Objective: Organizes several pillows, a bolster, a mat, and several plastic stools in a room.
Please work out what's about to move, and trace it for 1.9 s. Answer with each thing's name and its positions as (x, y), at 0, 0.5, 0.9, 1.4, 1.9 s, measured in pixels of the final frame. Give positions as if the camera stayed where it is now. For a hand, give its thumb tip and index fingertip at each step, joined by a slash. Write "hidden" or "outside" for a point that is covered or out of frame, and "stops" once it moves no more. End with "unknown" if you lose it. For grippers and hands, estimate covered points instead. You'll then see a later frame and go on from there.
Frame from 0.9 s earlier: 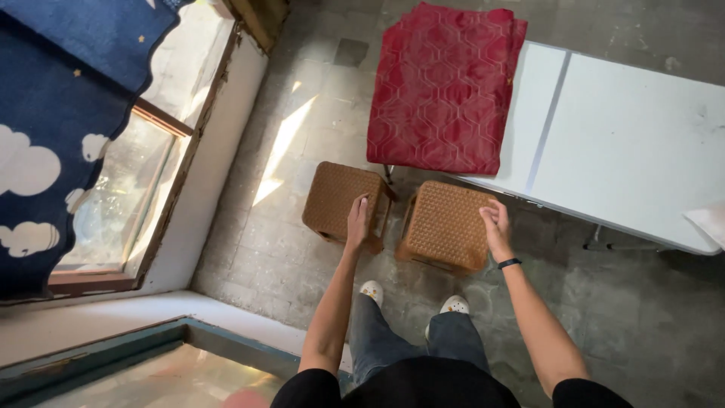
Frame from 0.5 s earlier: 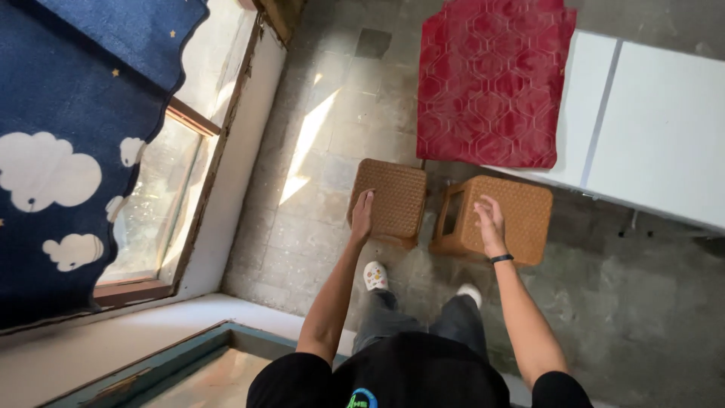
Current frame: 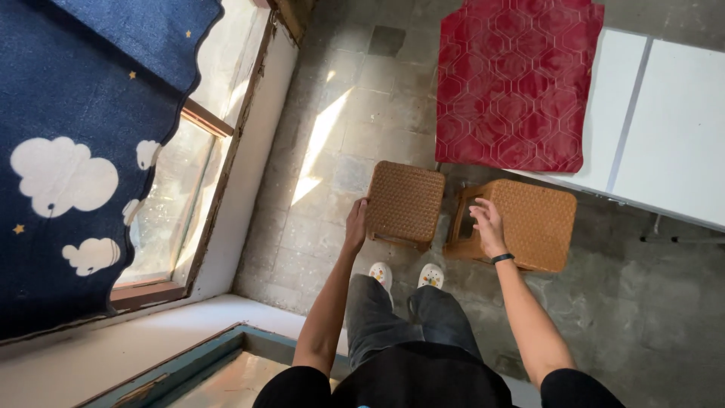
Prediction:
short brown woven plastic stool: (404, 202) (404, 202) (401, 162) (421, 83) (515, 41)
left hand: (363, 198)/(368, 196) (367, 185)/(363, 180) (367, 177)/(363, 178) (383, 91)/(384, 91) (462, 20)/(462, 16)
right hand: (474, 204)/(476, 195) (464, 185)/(467, 180) (441, 177)/(452, 172) (469, 106)/(481, 101) (592, 42)/(617, 25)

